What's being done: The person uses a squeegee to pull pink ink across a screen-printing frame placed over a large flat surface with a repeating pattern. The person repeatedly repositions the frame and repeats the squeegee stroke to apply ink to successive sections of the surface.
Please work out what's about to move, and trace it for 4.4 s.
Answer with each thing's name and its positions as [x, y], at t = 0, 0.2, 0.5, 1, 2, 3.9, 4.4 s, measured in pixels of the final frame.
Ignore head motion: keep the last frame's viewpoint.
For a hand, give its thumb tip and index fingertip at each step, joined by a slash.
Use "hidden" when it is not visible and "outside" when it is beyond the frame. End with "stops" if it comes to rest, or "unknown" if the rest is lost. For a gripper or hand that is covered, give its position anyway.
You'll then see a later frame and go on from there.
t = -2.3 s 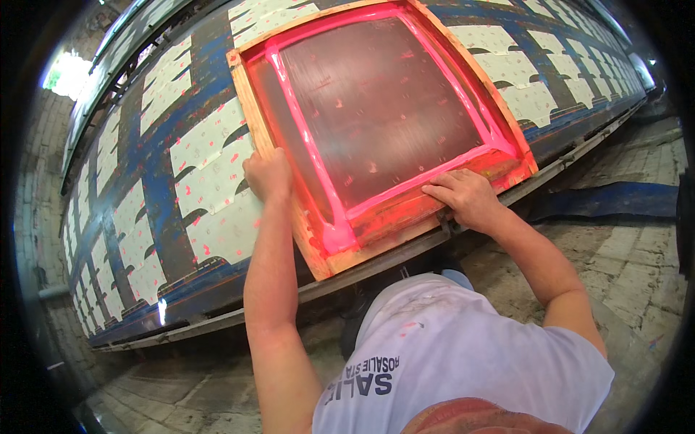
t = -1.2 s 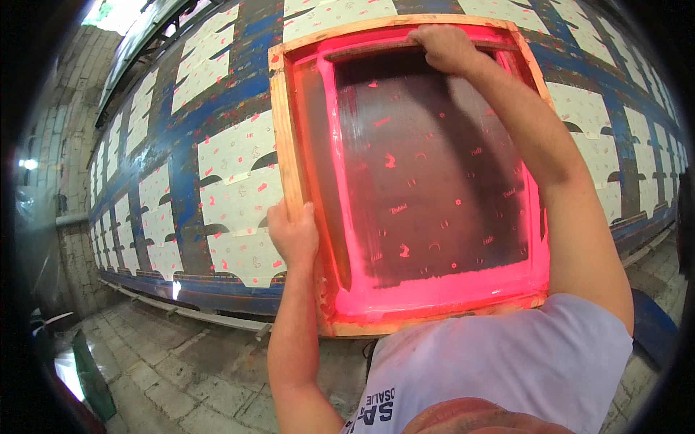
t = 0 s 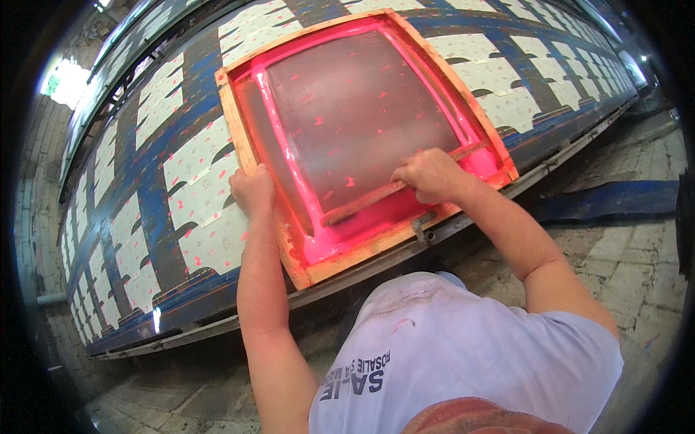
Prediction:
wooden screen-printing frame: [358, 128] [361, 128] [372, 124] [368, 118] [404, 98] [483, 85] [484, 83]
ink-stained wooden squeegee: [404, 184] [412, 204] [418, 212] [412, 217] [451, 192] [532, 139] [525, 130]
left hand: [261, 167]/[247, 173] [260, 165]/[246, 174] [256, 164]/[240, 181] [250, 169]/[235, 191] [268, 152]/[257, 156] [419, 103]/[405, 106] [421, 99]/[407, 104]
right hand: [415, 186]/[402, 181] [417, 212]/[407, 200] [415, 242]/[408, 211] [475, 133]/[475, 106] [504, 102]/[496, 83] [543, 142]/[532, 136] [533, 133]/[521, 123]

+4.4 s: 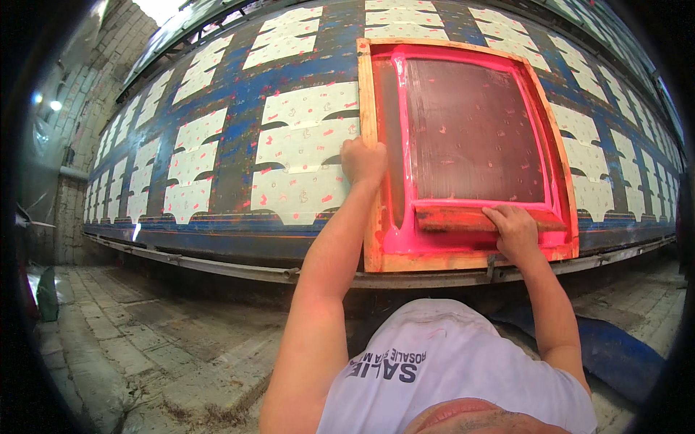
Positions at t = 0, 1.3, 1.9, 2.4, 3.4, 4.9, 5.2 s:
wooden screen-printing frame: [469, 146] [458, 149] [470, 155] [481, 154] [478, 150] [581, 163] [584, 165]
ink-stained wooden squeegee: [491, 219] [457, 63] [489, 213] [492, 247] [487, 253] [589, 243] [594, 241]
left hand: [376, 145]/[365, 146] [371, 144]/[357, 152] [375, 141]/[354, 144] [368, 138]/[345, 145] [360, 151]/[342, 154] [517, 150]/[503, 151] [521, 153]/[508, 154]
right hand: [502, 227]/[488, 210] [474, 70]/[461, 65] [498, 219]/[488, 209] [479, 273]/[485, 242] [561, 195]/[566, 172] [620, 202]/[622, 186] [623, 203]/[626, 188]

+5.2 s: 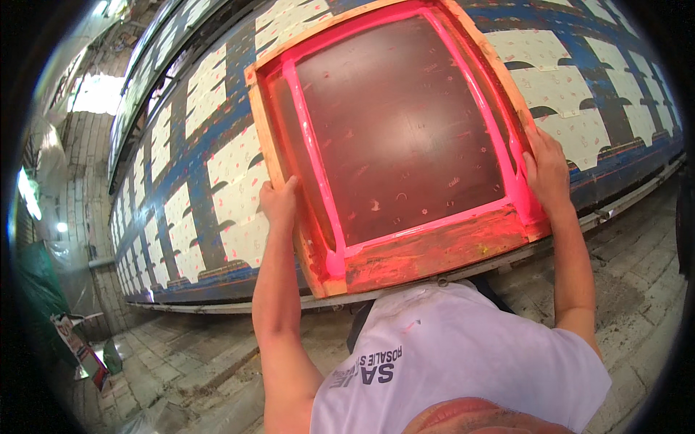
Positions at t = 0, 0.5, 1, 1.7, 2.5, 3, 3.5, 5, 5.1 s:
wooden screen-printing frame: [391, 139] [394, 150] [391, 157] [388, 146] [388, 146] [393, 149] [400, 147] [414, 128] [421, 124]
ink-stained wooden squeegee: [437, 247] [428, 242] [434, 255] [383, 84] [366, 37] [411, 153] [433, 245] [442, 248] [452, 240]
right hand: [526, 155]/[525, 127] [445, 253]/[426, 240] [446, 255]/[428, 241] [392, 85]/[378, 82] [373, 37]/[369, 36] [425, 153]/[414, 149] [428, 257]/[432, 237] [540, 141]/[538, 115] [548, 136]/[546, 108]

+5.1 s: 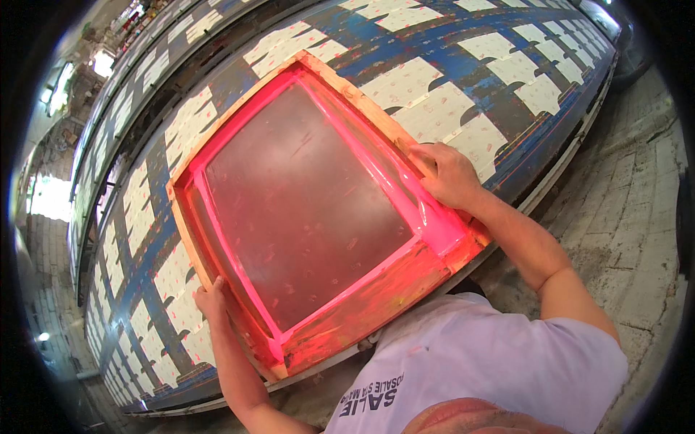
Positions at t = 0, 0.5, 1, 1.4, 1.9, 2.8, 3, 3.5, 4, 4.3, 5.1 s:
wooden screen-printing frame: [306, 212] [383, 144] [424, 118] [427, 124] [437, 124] [425, 131] [424, 127] [407, 129] [406, 132] [419, 131] [439, 129]
ink-stained wooden squeegee: [367, 304] [450, 238] [490, 208] [486, 209] [498, 199] [474, 175] [440, 135] [369, 68] [369, 64] [409, 99] [496, 195]
left hand: [219, 276]/[216, 281] [279, 219]/[269, 227] [331, 189]/[319, 195] [334, 192]/[322, 201] [355, 202]/[342, 201] [356, 192]/[344, 197] [354, 196]/[342, 200] [349, 208]/[339, 213] [347, 208]/[337, 217] [351, 201]/[337, 207] [346, 192]/[332, 211]
right hand: [426, 174]/[416, 148] [494, 126]/[485, 106] [518, 115]/[509, 97] [514, 119]/[508, 99] [519, 197]/[507, 189] [479, 184]/[465, 176] [442, 144]/[431, 139] [369, 71]/[364, 71] [368, 66]/[361, 67] [414, 101]/[406, 101] [496, 226]/[485, 201]

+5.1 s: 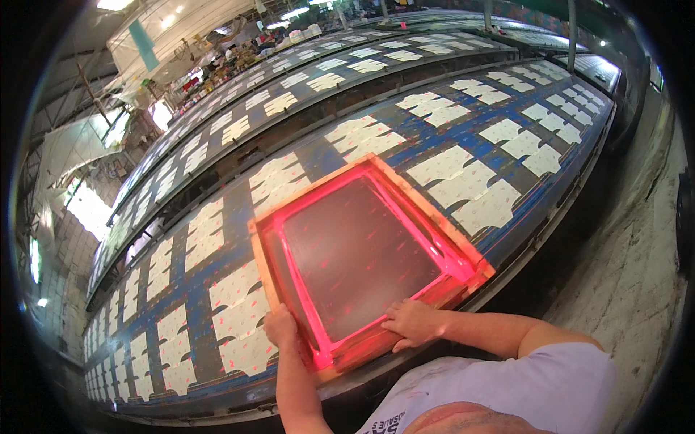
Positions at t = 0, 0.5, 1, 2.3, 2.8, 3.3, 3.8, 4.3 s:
wooden screen-printing frame: [358, 264] [361, 251] [360, 254] [444, 197] [459, 186] [462, 192] [470, 189] [461, 195]
ink-stained wooden squeegee: [402, 322] [395, 326] [399, 330] [493, 261] [506, 249] [506, 251] [517, 234] [514, 226]
left hand: [283, 306]/[276, 317] [273, 310]/[267, 325] [280, 312]/[274, 321] [378, 261]/[367, 263] [396, 248]/[386, 249] [397, 252]/[387, 252] [407, 240]/[392, 243] [412, 236]/[398, 235]
right hand: [395, 350]/[390, 327] [452, 258]/[445, 244] [442, 244]/[441, 220] [513, 180]/[507, 171] [520, 174]/[515, 166] [522, 179]/[515, 168] [534, 237]/[523, 230] [520, 232]/[508, 230]

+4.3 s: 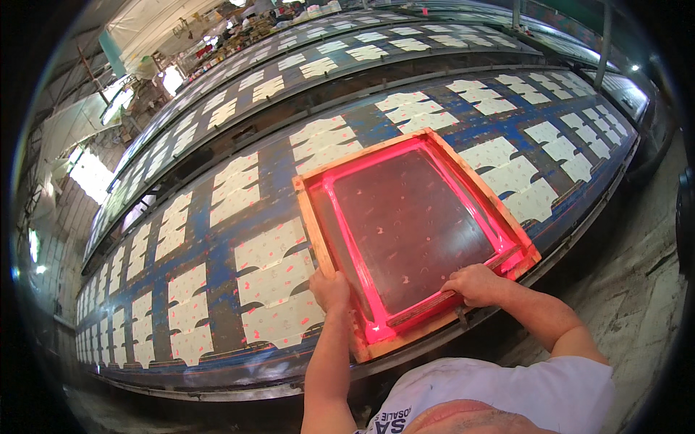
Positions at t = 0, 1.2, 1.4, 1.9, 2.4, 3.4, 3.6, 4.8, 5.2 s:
wooden screen-printing frame: [407, 233] [402, 240] [399, 238] [401, 240] [406, 241] [422, 228] [421, 225] [414, 227] [413, 232]
ink-stained wooden squeegee: [456, 289] [381, 180] [376, 165] [388, 170] [434, 245] [462, 297] [448, 303] stops
left hand: [337, 273]/[324, 268] [323, 287]/[319, 282] [322, 286]/[318, 282] [321, 283]/[319, 282] [324, 273]/[319, 275] [326, 268]/[313, 282] [322, 269]/[309, 285] [328, 279]/[311, 286] [326, 277]/[310, 283]
right hand: [462, 297]/[447, 291] [386, 180]/[375, 178] [378, 162]/[367, 161] [391, 166]/[383, 165] [438, 245]/[429, 243] [488, 280]/[484, 264] [501, 239]/[501, 222] [493, 229]/[494, 211] [492, 228]/[492, 208]

